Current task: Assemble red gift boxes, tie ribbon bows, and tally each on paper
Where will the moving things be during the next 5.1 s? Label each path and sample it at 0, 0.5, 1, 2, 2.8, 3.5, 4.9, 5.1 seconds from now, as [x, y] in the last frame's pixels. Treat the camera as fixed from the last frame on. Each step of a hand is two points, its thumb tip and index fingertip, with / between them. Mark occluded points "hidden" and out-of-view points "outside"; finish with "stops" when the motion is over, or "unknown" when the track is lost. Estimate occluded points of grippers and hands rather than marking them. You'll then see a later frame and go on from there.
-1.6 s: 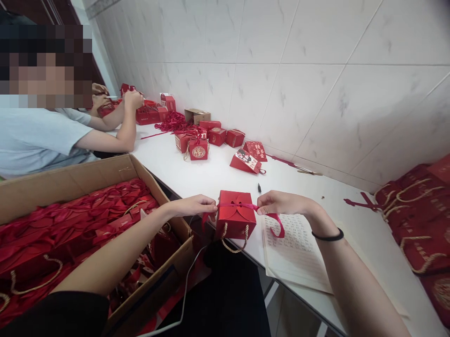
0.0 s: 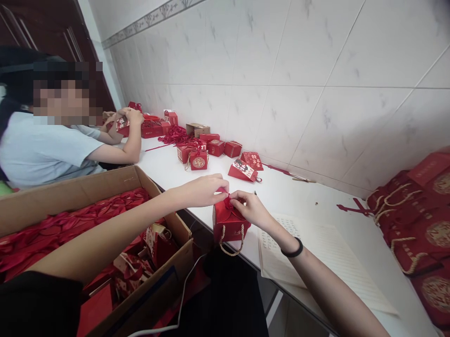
left hand: [225, 194]/[225, 198] [229, 192]/[231, 197] [226, 196]/[226, 197] [230, 204]/[233, 208] [228, 201]/[234, 205] [224, 199]/[231, 188] [224, 206]/[213, 214] [222, 207]/[213, 214]
right hand: [232, 200]/[228, 203] [230, 204]/[228, 206] [229, 201]/[230, 199] [231, 200]/[232, 201] [235, 208]/[235, 206] [233, 202]/[236, 207] [230, 205]/[242, 219] [232, 208]/[243, 217]

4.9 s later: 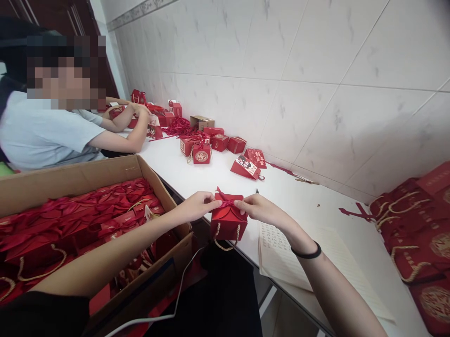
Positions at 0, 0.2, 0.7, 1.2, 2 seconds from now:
left hand: [226, 201]/[215, 209] [225, 203]/[214, 209] [221, 204]/[214, 211] [217, 204]/[211, 209] [219, 200]/[214, 204]
right hand: [232, 201]/[244, 216] [234, 204]/[245, 214] [241, 208]/[249, 213] [244, 209]/[254, 212] [252, 206]/[254, 210]

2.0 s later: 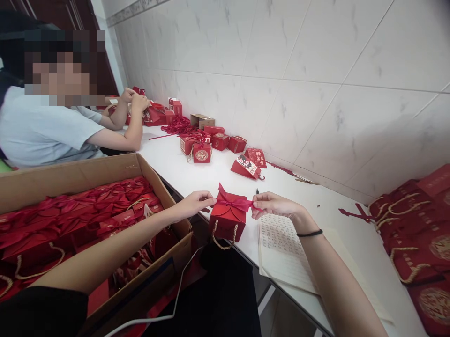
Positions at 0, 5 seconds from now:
clear pen with black ends: [257, 192] [318, 214]
left hand: [220, 200]/[214, 204] [228, 252]/[228, 240]
right hand: [253, 207]/[255, 210] [334, 214]/[336, 224]

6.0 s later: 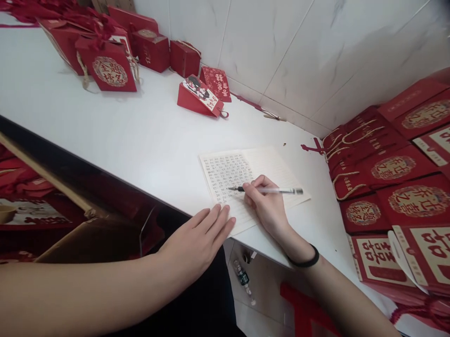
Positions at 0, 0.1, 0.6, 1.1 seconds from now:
right hand: [243, 182]/[252, 189] [245, 181]/[247, 184] [236, 188]/[246, 204] [236, 190]/[247, 204]

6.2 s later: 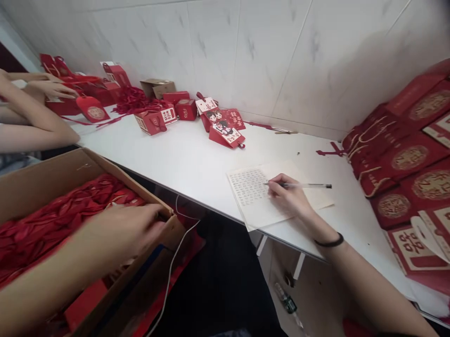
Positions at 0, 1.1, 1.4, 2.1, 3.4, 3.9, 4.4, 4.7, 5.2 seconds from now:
clear pen with black ends: [298, 185] [284, 194] [285, 194] [286, 192] [307, 174] [274, 171] [244, 174] [236, 179] [239, 187]
red gift box with cartoon couple: [226, 134] [226, 134] [226, 134] [226, 134] [223, 132] [229, 155] [213, 189] [210, 191] [209, 196]
right hand: [269, 182]/[272, 186] [259, 195]/[271, 202] [260, 195]/[270, 202] [261, 191]/[272, 200] [285, 166]/[283, 177] [251, 154]/[246, 158] [225, 158]/[226, 167] [222, 162]/[221, 162] [225, 173]/[225, 171]

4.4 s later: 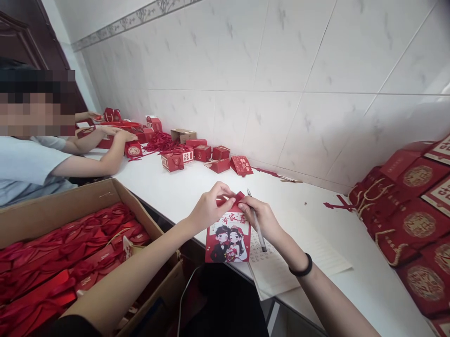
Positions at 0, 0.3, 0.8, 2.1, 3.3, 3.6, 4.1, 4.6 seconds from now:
clear pen with black ends: [257, 222] [249, 226] [252, 235] [263, 238] hidden hidden hidden hidden
red gift box with cartoon couple: [229, 234] [226, 236] [226, 242] [231, 243] outside outside outside outside
left hand: [232, 200]/[229, 196] [228, 201]/[237, 204] [231, 216]/[245, 209] [233, 220]/[238, 194] outside outside outside outside
right hand: [240, 204]/[239, 212] [237, 208]/[236, 207] [239, 218]/[239, 216] [244, 217]/[244, 221] unknown

